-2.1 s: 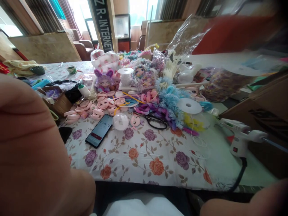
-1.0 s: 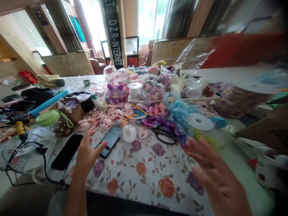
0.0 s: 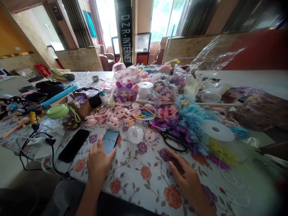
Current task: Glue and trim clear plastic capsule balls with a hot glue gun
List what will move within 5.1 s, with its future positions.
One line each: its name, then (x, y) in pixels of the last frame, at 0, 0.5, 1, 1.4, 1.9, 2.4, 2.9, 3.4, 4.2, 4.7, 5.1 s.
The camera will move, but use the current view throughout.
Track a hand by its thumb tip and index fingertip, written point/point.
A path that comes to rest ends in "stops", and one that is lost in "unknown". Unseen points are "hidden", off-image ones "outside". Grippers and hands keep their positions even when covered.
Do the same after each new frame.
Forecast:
smartphone with lit screen: (109, 142) (102, 138) (96, 143) stops
clear plastic capsule ball: (135, 134) (135, 134) (135, 134) (138, 133) (162, 137) (164, 147) (161, 142) (157, 138) (161, 142) stops
left hand: (112, 146)/(101, 136) (106, 140)/(95, 130) (128, 137)/(125, 124) (144, 137)/(139, 121) (174, 146)/(166, 125) (160, 135)/(166, 134) (158, 134)/(155, 121) (166, 144)/(158, 128) (168, 148)/(162, 131) (159, 143)/(159, 128) (161, 144)/(159, 129)
right hand: (170, 160)/(167, 151) (170, 160)/(166, 151) (170, 160)/(166, 151) (174, 157)/(168, 151) (157, 145)/(166, 125) (156, 149)/(166, 133) (153, 147)/(164, 130) (165, 147)/(164, 143) (170, 145)/(167, 152) (169, 145)/(166, 143) (164, 147)/(159, 145)

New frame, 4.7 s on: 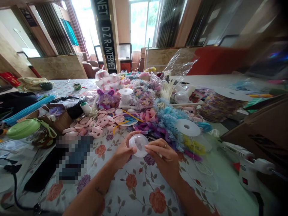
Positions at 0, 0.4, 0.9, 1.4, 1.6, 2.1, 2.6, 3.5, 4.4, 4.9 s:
clear plastic capsule ball: (139, 145) (139, 144) (139, 145) (130, 137) (127, 134) (132, 138) (140, 147) (149, 151) (149, 153) (149, 154)
left hand: (137, 148)/(140, 132) (140, 149)/(140, 133) (142, 150)/(141, 133) (126, 132)/(129, 125) (122, 128)/(125, 123) (126, 132)/(131, 124) (128, 133)/(141, 136) (141, 147)/(145, 135) (142, 151)/(144, 138) (140, 150)/(145, 138)
right hand: (148, 148)/(144, 147) (143, 151)/(137, 150) (143, 150)/(139, 151) (151, 146)/(147, 153) (127, 181)/(129, 192) (139, 178)/(134, 181) (137, 158)/(143, 131) (144, 155)/(152, 141) (144, 156)/(149, 145) (143, 156)/(148, 147)

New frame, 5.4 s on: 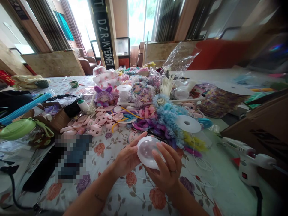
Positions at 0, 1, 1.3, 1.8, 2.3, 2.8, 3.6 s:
clear plastic capsule ball: (149, 152) (121, 132) (125, 133) (131, 134) (138, 141) (128, 137) (122, 133)
left hand: (139, 146)/(146, 133) (111, 126)/(120, 122) (114, 127)/(129, 127) (120, 128)/(134, 128) (127, 134)/(139, 133) (120, 129)/(128, 125) (115, 127)/(121, 123)
right hand: (147, 156)/(150, 153) (143, 164)/(137, 160) (150, 155)/(146, 157) (144, 151)/(145, 149) (142, 152)/(149, 151) (155, 140)/(155, 139) (155, 138)/(158, 139)

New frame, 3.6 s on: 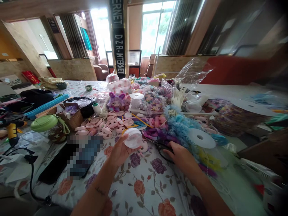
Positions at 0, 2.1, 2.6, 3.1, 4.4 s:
clear plastic capsule ball: (133, 139) (135, 138) (136, 136) (142, 142) (152, 156)
black-handled scissors: (163, 149) hidden hidden hidden (176, 157)
left hand: (128, 133)/(132, 128) (133, 137)/(130, 127) (142, 144)/(129, 127) (148, 154)/(139, 132) (157, 163)/(149, 142)

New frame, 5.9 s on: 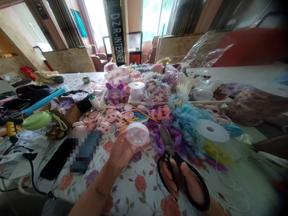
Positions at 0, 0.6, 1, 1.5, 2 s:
clear plastic capsule ball: (138, 134) (132, 132) (152, 146) (158, 147) (155, 149)
black-handled scissors: (174, 164) (165, 148) (185, 153) hidden hidden
left hand: (128, 129)/(135, 123) (131, 136)/(128, 119) (151, 152)/(147, 131) (146, 146)/(151, 141) (142, 145)/(150, 142)
right hand: (180, 161)/(168, 179) (167, 152)/(171, 149) (145, 158)/(154, 129) (152, 150)/(159, 135) (150, 151)/(156, 137)

